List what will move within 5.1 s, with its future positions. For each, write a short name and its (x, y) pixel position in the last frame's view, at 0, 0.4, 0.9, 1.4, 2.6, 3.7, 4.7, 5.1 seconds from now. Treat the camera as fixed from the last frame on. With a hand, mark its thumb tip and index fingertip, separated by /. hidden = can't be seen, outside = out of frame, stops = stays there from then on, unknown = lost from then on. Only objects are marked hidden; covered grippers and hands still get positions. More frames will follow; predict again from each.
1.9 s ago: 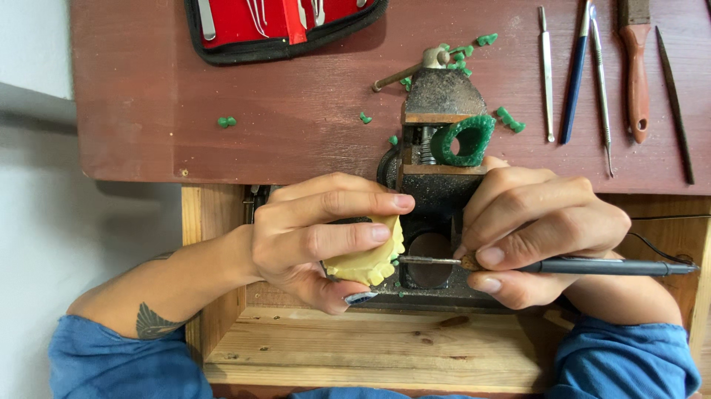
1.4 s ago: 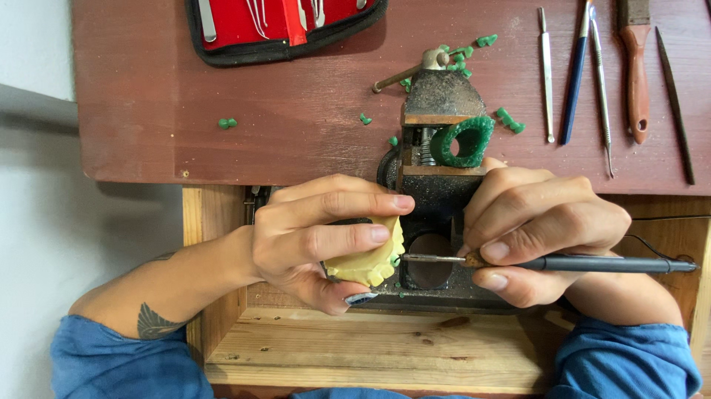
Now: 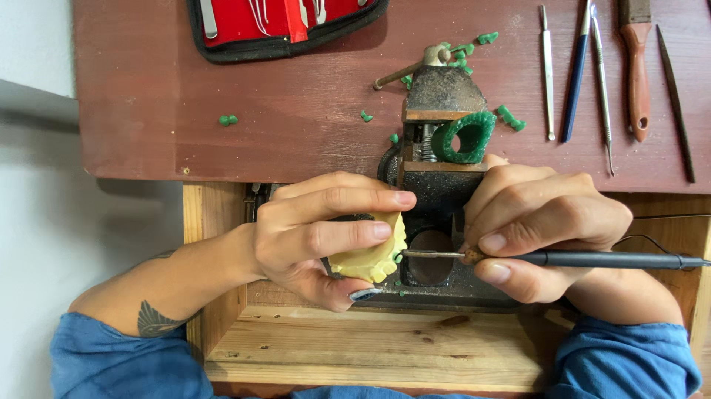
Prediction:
yellow dental cast: (372, 253) (373, 252) (379, 251) (388, 244) stops
left hand: (358, 291)/(383, 233) (359, 293)/(381, 234) (376, 287)/(375, 239) (388, 282)/(376, 241) (394, 278)/(374, 240) (390, 282)/(369, 235) stops
right hand: (482, 263)/(495, 250) (480, 262)/(494, 249) (494, 261)/(504, 247) (485, 269)/(501, 257) (483, 267)/(501, 259) stops

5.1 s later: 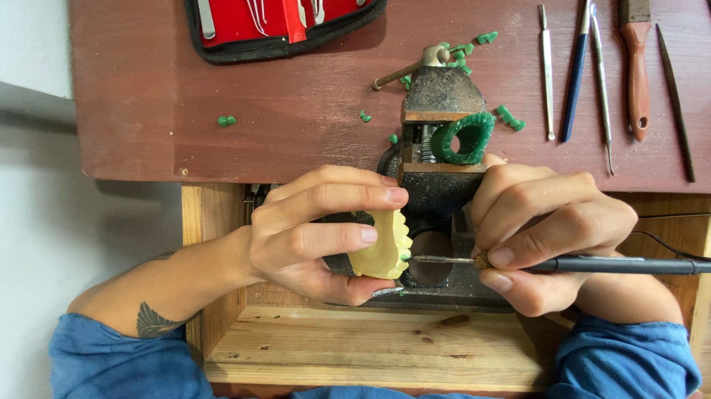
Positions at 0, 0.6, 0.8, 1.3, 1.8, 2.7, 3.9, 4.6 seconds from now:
left hand: (389, 286)/(366, 237) (387, 286)/(368, 238) (386, 285)/(367, 238) (386, 286)/(366, 238) (387, 287)/(367, 238) (384, 284)/(366, 244) (397, 272)/(363, 259) (396, 271)/(364, 259)
right hand: (486, 273)/(505, 261) (487, 272)/(506, 261) (487, 272)/(505, 262) (488, 268)/(505, 260) (489, 269)/(504, 260) (505, 261)/(513, 250) (491, 263)/(502, 250) (492, 261)/(501, 251)

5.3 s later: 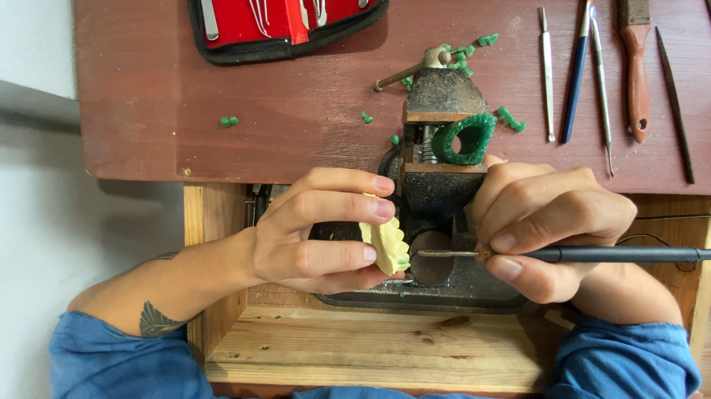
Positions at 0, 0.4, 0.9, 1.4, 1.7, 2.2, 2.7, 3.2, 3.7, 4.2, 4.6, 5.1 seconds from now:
yellow dental cast: (386, 237) (385, 238) (386, 239) (381, 236) (374, 218) (360, 214) (356, 231) (368, 227) (363, 252) (374, 247) stops
electric wax pen with gray handle: (564, 254) (565, 255) (565, 253) (635, 217) (653, 164) (621, 146) stops
left hand: (396, 272)/(368, 256) (398, 273)/(367, 255) (397, 273)/(368, 256) (393, 271)/(356, 246) (384, 242)/(379, 221) (382, 236)/(366, 221) (385, 256)/(341, 214) (372, 242)/(351, 224) (359, 266)/(360, 235) (370, 253)/(380, 227) (369, 256)/(375, 231) (368, 257)/(372, 233)
right hand: (494, 258)/(503, 248) (493, 260)/(503, 249) (492, 258)/(503, 245) (589, 230)/(595, 204) (596, 163)/(612, 140) (577, 146)/(591, 126) stops

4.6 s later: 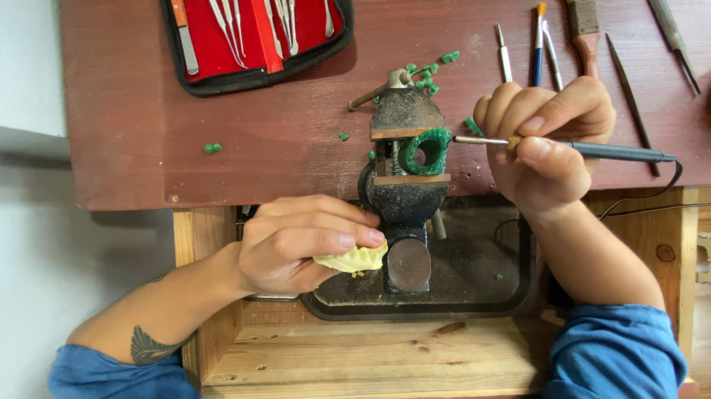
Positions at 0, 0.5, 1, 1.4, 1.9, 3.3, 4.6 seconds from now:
yellow dental cast: (353, 258) (353, 259) (352, 260) (351, 260) (345, 261) (339, 251) (351, 234)
electric wax pen with gray handle: (567, 149) (567, 149) (566, 148) (567, 149) (527, 254) (506, 262) (517, 254)
left hand: (345, 266)/(348, 242) (344, 267)/(346, 244) (344, 270)/(348, 243) (342, 269)/(348, 245) (337, 273)/(336, 247) (334, 265)/(330, 235) (350, 252)/(344, 213)
right hand: (527, 147)/(538, 130) (528, 148)/(539, 131) (527, 146)/(537, 131) (530, 147)/(542, 130) (471, 270)/(478, 256) (451, 267)/(460, 256) (460, 261)/(470, 250)

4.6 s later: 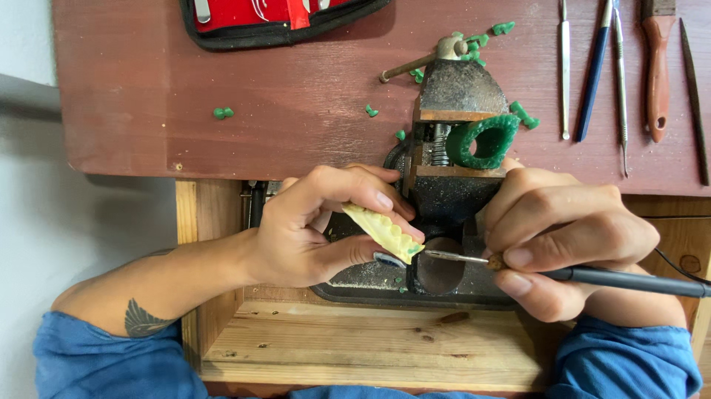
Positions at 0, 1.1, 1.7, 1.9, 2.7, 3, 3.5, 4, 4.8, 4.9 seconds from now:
left hand: (380, 251)/(379, 207) (380, 250)/(379, 206) (385, 247)/(389, 191) stops

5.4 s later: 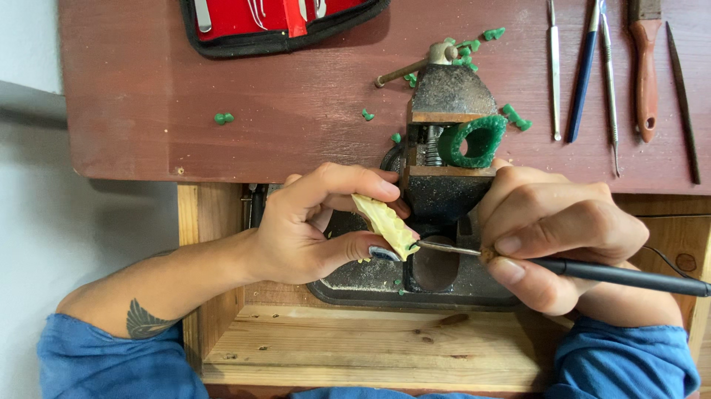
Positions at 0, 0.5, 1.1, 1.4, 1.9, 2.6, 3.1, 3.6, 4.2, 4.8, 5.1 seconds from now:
yellow dental cast: (386, 225) (385, 224) (385, 222) (386, 223) (384, 223) (386, 222) (390, 225) (388, 223) (378, 214) (373, 234) (374, 238)
electric wax pen with gray handle: (568, 267) (565, 271) (566, 270) (565, 271) (564, 271) (565, 273) (579, 262) (632, 231) (642, 146) (628, 144) (626, 143)
left hand: (380, 247)/(386, 190) (383, 247)/(387, 189) (384, 245)/(386, 188) (382, 246)/(386, 189) (384, 246)/(386, 187) (385, 247)/(390, 185) (379, 245)/(397, 179) (374, 243)/(394, 168) (371, 242)/(370, 176) (373, 246)/(367, 212) (378, 251)/(369, 215)
right hand: (500, 263)/(510, 251) (493, 261)/(510, 254) (493, 262)/(508, 254) (493, 265)/(507, 256) (492, 266)/(505, 258) (491, 269)/(506, 261) (517, 262)/(525, 242) (575, 237)/(587, 209) (610, 150)/(615, 125) (595, 143)/(604, 120) (591, 143)/(602, 120)

